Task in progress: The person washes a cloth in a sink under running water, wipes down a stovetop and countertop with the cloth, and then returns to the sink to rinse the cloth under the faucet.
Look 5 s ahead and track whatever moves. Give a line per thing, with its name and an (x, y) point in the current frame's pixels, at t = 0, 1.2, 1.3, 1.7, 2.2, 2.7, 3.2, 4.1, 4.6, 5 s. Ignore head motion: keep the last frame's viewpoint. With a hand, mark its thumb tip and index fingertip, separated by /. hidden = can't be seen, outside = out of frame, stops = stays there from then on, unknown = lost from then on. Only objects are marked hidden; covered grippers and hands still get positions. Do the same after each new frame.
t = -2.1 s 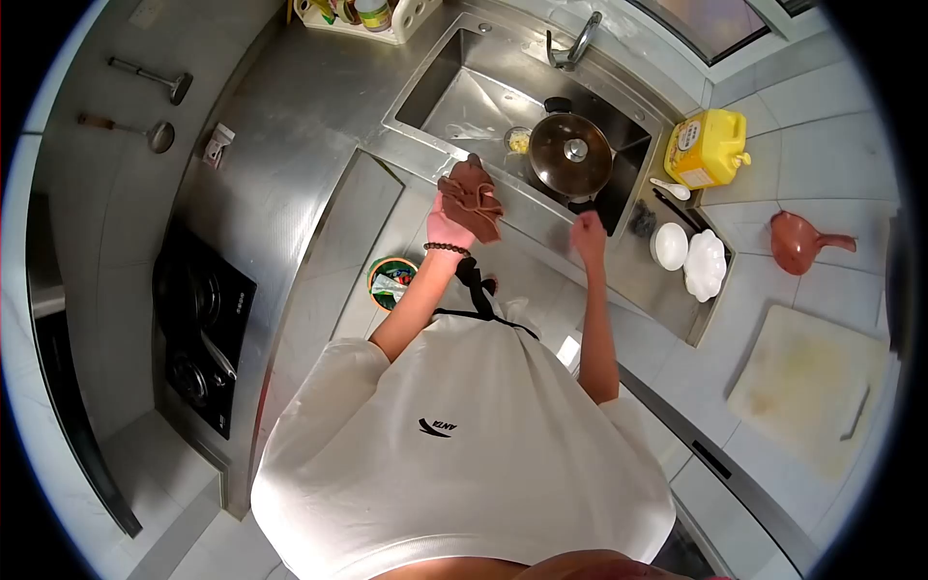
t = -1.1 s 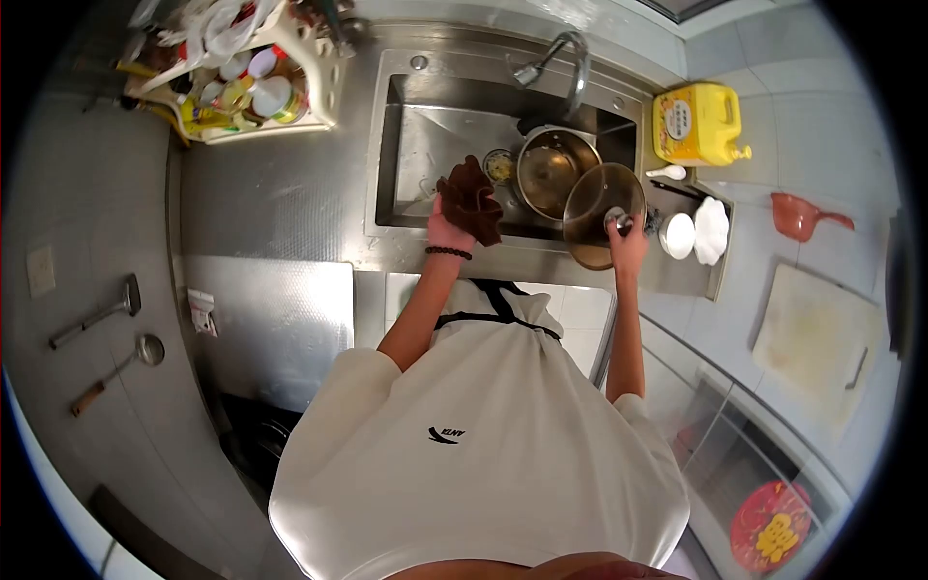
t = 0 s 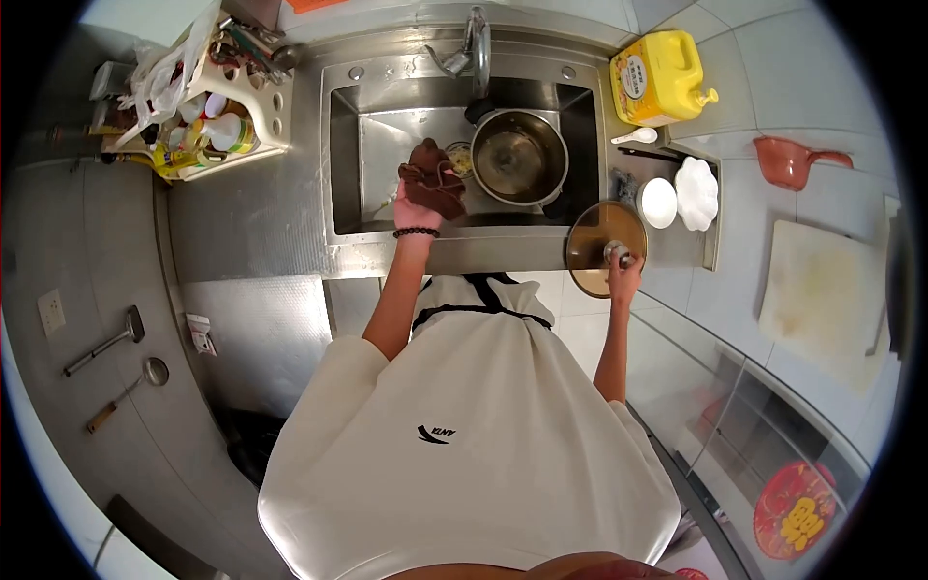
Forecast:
brown cloth: (432, 180) (389, 233) (387, 235) (391, 229) (398, 229) (401, 231) (405, 234) (458, 161) (493, 153) (503, 146)
left hand: (405, 174)/(419, 156) (361, 239)/(368, 213) (361, 240)/(365, 213) (365, 234)/(371, 209) (372, 232)/(379, 206) (375, 232)/(381, 207) (378, 239)/(386, 213) (427, 143)/(441, 143) (501, 112)/(484, 125) (472, 119)/(454, 125)
right hand: (615, 254)/(630, 254) (427, 40)/(427, 47) (436, 40)/(439, 49) (462, 56)/(470, 67) (434, 71)/(442, 81) (458, 82)/(455, 74) (460, 100)/(455, 84) (484, 119)/(477, 139) (492, 129)/(476, 140) (489, 124)/(496, 130)

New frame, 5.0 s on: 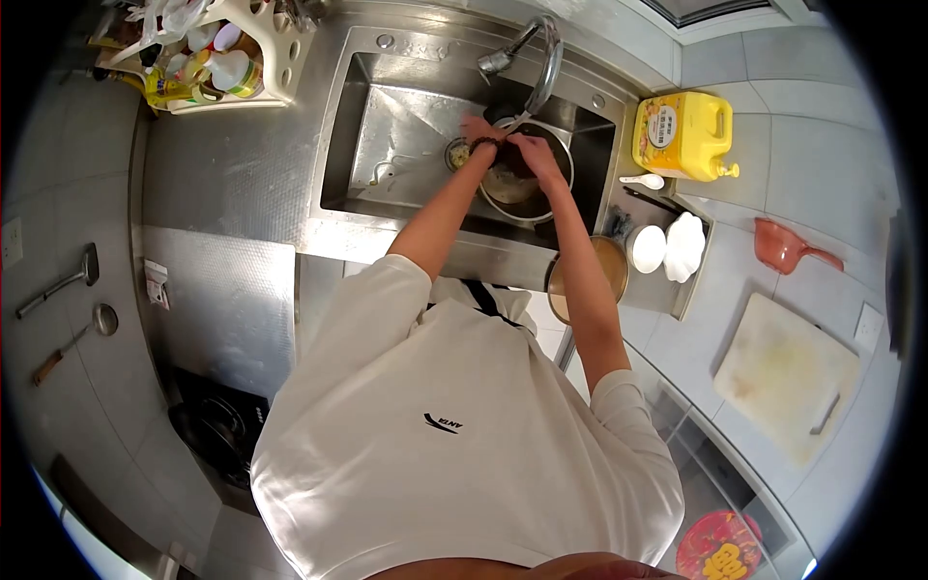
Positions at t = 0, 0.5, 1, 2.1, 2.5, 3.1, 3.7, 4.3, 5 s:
brown cloth: (515, 157) (498, 150) (506, 153) (486, 150) (491, 153) (502, 147) (506, 142) (487, 149) (487, 149)
left hand: (488, 120)/(468, 121) (499, 117)/(503, 126) (497, 130)/(494, 133) (484, 123)/(487, 131) (495, 138)/(504, 138) (502, 124)/(512, 128) (505, 121)/(494, 131) (477, 114)/(478, 115) (477, 126)/(499, 141)
right hand: (513, 134)/(516, 141) (504, 130)/(501, 140) (511, 127)/(501, 132) (489, 134)/(490, 145) (501, 128)/(505, 120) (510, 145)/(511, 141) (512, 139)/(484, 136) (479, 123)/(464, 123) (498, 119)/(495, 127)

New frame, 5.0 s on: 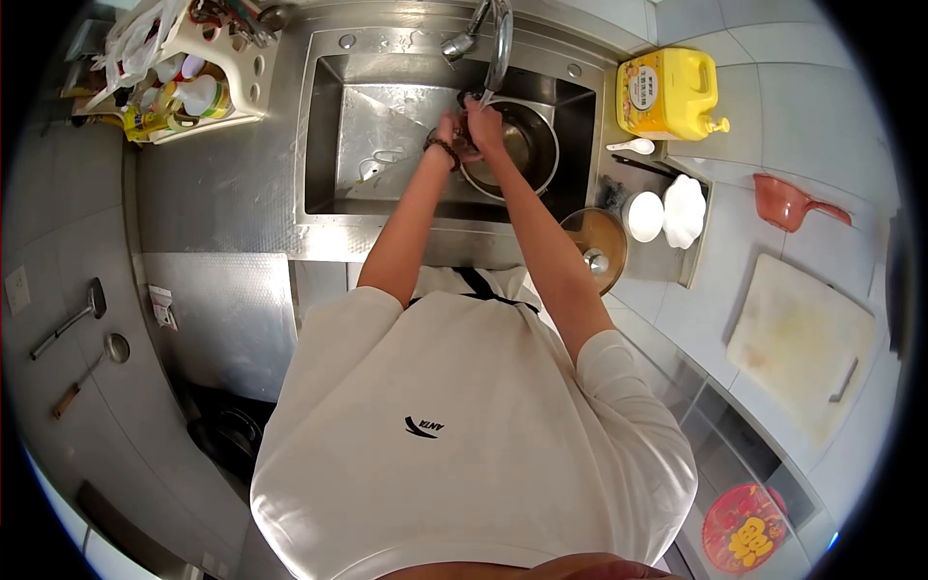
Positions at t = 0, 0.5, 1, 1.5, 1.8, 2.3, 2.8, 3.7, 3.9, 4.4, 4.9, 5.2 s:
brown cloth: (463, 133) (487, 136) (458, 140) (468, 137) (479, 135) (465, 143) (475, 138) (479, 117) (471, 131) (452, 122) (478, 132) (474, 124)
left hand: (449, 112)/(473, 123) (479, 106)/(472, 100) (443, 111)/(437, 107) (458, 113)/(474, 123) (474, 116)/(490, 130) (459, 106)/(473, 116) (470, 108)/(466, 123) (478, 97)/(483, 110) (463, 99)/(471, 116) (441, 99)/(442, 107) (472, 106)/(470, 100) (465, 102)/(481, 104)
right hand: (469, 101)/(469, 110) (482, 106)/(464, 108) (447, 113)/(446, 116) (473, 108)/(481, 116) (496, 97)/(493, 112) (466, 120)/(468, 122) (472, 106)/(476, 111) (496, 132)/(495, 132) (479, 116)/(474, 119) (467, 101)/(458, 106) (473, 106)/(457, 108) (484, 99)/(484, 105)

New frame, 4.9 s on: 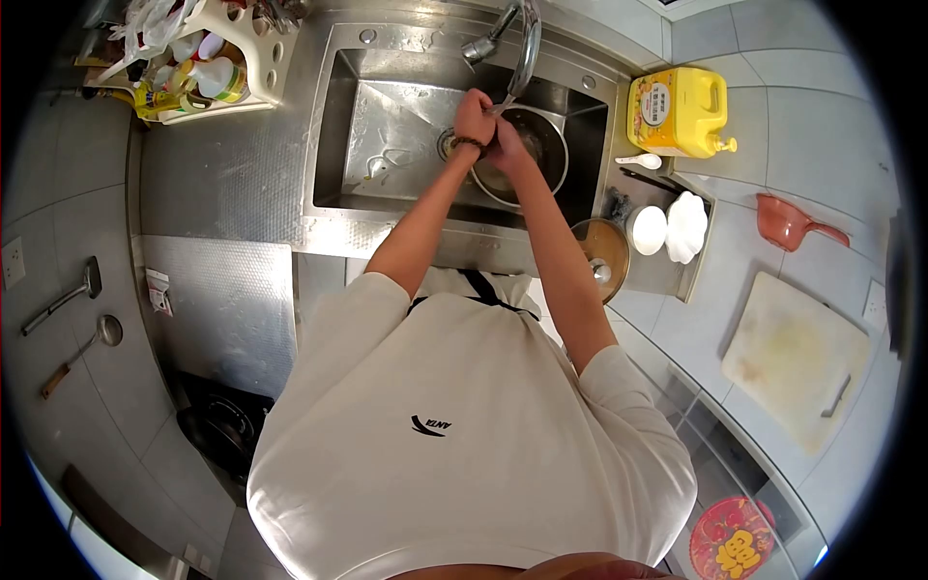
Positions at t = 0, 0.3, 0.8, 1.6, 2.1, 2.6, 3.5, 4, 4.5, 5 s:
brown cloth: (493, 136) (489, 127) (502, 126) (493, 123) (477, 132) (474, 135) (404, 185) (411, 185) stops
left hand: (489, 110)/(488, 103) (482, 105)/(497, 109) (498, 112)/(504, 116) (494, 121)/(489, 117) (462, 106)/(453, 104) (459, 110)/(471, 123) (388, 171)/(401, 172) (398, 171)/(409, 173) stops
right hand: (489, 110)/(473, 111) (501, 104)/(500, 110) (536, 125)/(529, 125) (495, 106)/(474, 105) (467, 112)/(457, 111) (476, 113)/(464, 122) (489, 149)/(493, 133) (518, 160)/(521, 134) (492, 166)/(490, 141) (523, 190)/(529, 191)

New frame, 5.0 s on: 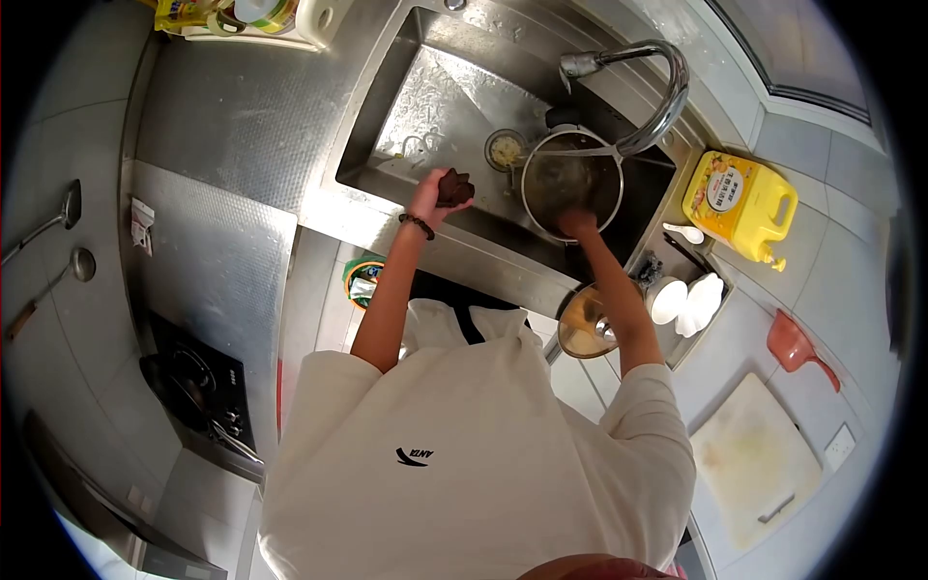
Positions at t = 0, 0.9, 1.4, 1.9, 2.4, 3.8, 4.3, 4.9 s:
right hand: (559, 218)/(564, 220) (573, 223)/(578, 222) (581, 212)/(587, 211) (570, 202)/(584, 196) (571, 204)/(586, 197) (578, 193)/(599, 173) (572, 173)/(586, 151) (569, 177)/(580, 158)

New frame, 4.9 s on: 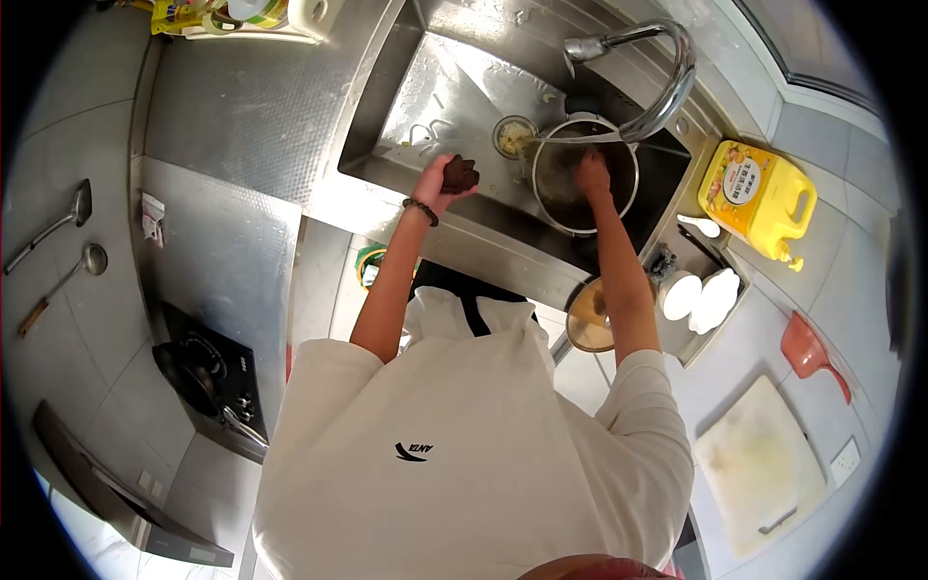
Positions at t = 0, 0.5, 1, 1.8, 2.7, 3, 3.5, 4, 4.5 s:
brown cloth: (460, 175) (461, 175) (462, 175) (463, 176) (462, 174) (462, 174) (462, 174) (462, 173) (478, 162)
left hand: (450, 153)/(461, 158) (452, 152)/(463, 159) (457, 152)/(466, 160) (457, 153)/(467, 160) (455, 153)/(466, 159) (454, 152)/(466, 159) (455, 152)/(467, 159) (454, 152)/(465, 159) (468, 139)/(485, 146)
right hand: (580, 165)/(591, 145) (564, 158)/(577, 140) (538, 178)/(533, 175) (561, 209)/(560, 214) (572, 218)/(575, 215) (569, 217)/(571, 215) (539, 195)/(537, 191) (569, 193)/(573, 190) (543, 115)/(539, 121)

